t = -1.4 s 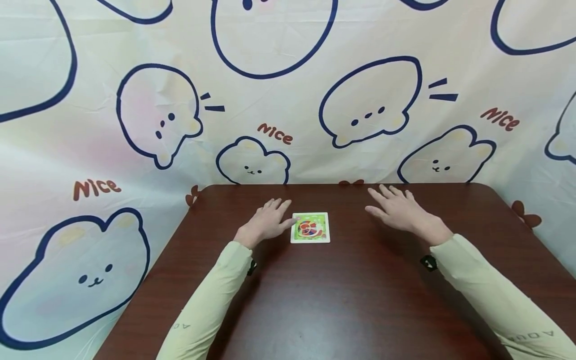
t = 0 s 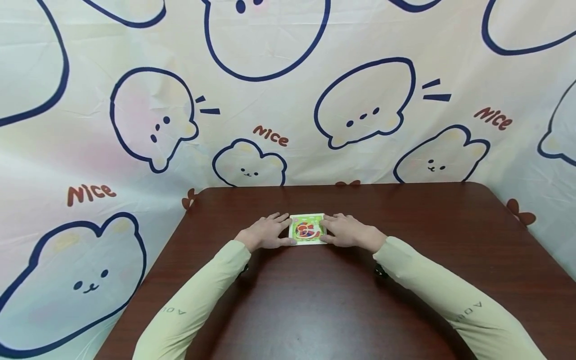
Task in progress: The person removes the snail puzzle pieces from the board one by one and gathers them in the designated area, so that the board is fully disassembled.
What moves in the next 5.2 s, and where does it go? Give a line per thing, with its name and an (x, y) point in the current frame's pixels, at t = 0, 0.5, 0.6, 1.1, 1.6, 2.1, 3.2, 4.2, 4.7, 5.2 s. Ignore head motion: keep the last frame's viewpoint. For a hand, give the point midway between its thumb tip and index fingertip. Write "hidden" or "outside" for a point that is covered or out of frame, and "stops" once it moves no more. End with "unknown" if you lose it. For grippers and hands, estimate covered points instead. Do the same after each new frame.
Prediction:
white snail puzzle board: (307, 229) (312, 233) (314, 234) (320, 237) (330, 240) (334, 241) (335, 243) (335, 243) (335, 243) hidden
pink and green corner puzzle piece: (297, 220) (297, 220) (297, 220) (297, 220) (297, 220) (297, 220) (297, 220) (319, 231) stops
left hand: (289, 231) (293, 234) (294, 235) (300, 239) (310, 241) unknown
right hand: (313, 232) (319, 236) (320, 237) (327, 246) (331, 242) (326, 236) (315, 232) stops

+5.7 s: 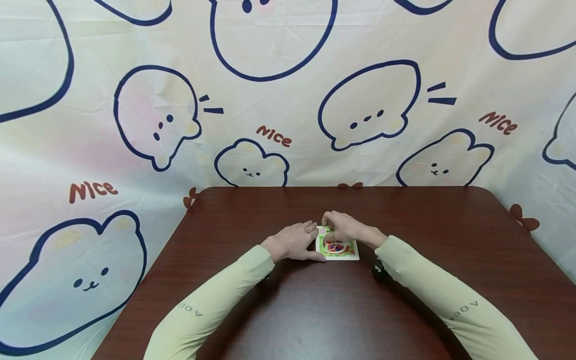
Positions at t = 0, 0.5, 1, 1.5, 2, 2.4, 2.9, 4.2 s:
pink and green corner puzzle piece: (326, 232) (327, 231) (328, 230) (337, 227) (349, 225) (365, 227) (380, 232) (385, 234)
right hand: (318, 233) (321, 230) (322, 230) (333, 227) (346, 223) (360, 225) (375, 228) (379, 230)

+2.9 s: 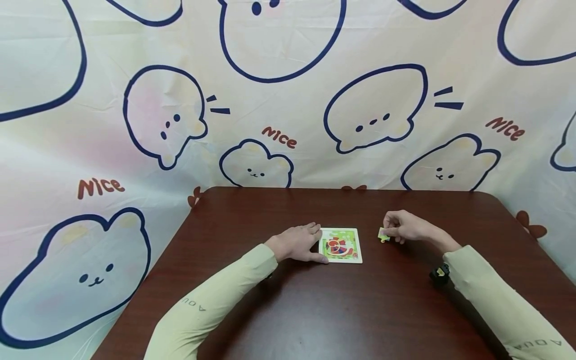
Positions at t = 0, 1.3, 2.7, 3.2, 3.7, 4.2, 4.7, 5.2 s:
right hand: (379, 231) (383, 233) (336, 233) stops

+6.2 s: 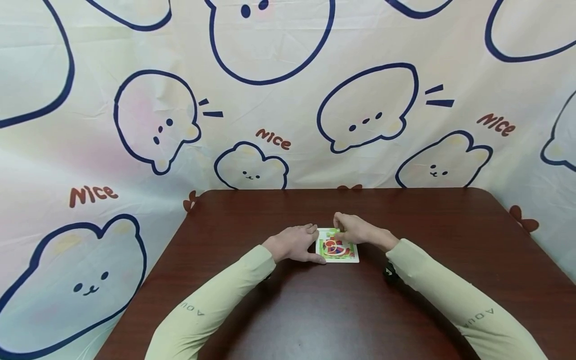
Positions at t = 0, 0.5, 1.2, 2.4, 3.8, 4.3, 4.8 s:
green edge puzzle piece: (337, 233) (336, 233) (336, 233) (346, 227) (388, 225) (397, 233) (402, 234)
right hand: (330, 233) (329, 233) (330, 235) (344, 227) (386, 223) (395, 230) (399, 232)

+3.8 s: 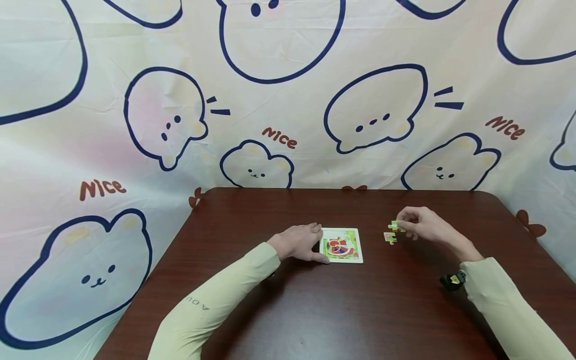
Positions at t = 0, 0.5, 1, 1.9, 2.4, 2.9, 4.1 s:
green edge puzzle piece: (393, 226) (402, 234) (407, 236) (411, 239) stops
right hand: (391, 224) (400, 231) (404, 234) (401, 231) (378, 226) (364, 229) (347, 237)

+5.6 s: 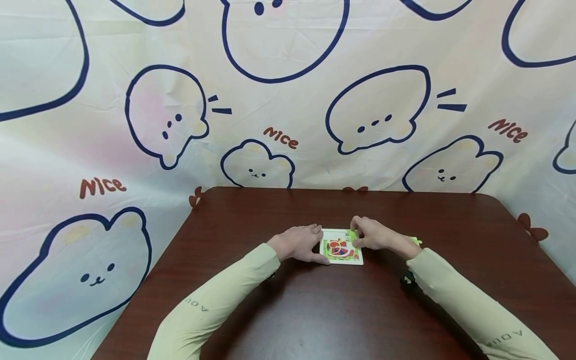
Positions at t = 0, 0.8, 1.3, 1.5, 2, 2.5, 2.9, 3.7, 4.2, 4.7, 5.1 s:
green corner puzzle piece: (352, 236) (352, 235) (351, 234) (354, 232) (370, 227) (390, 225) (407, 229) (426, 239) (431, 243) stops
right hand: (345, 237) (344, 235) (345, 232) (348, 231) (366, 226) (385, 224) (401, 227) (420, 235) (424, 240) stops

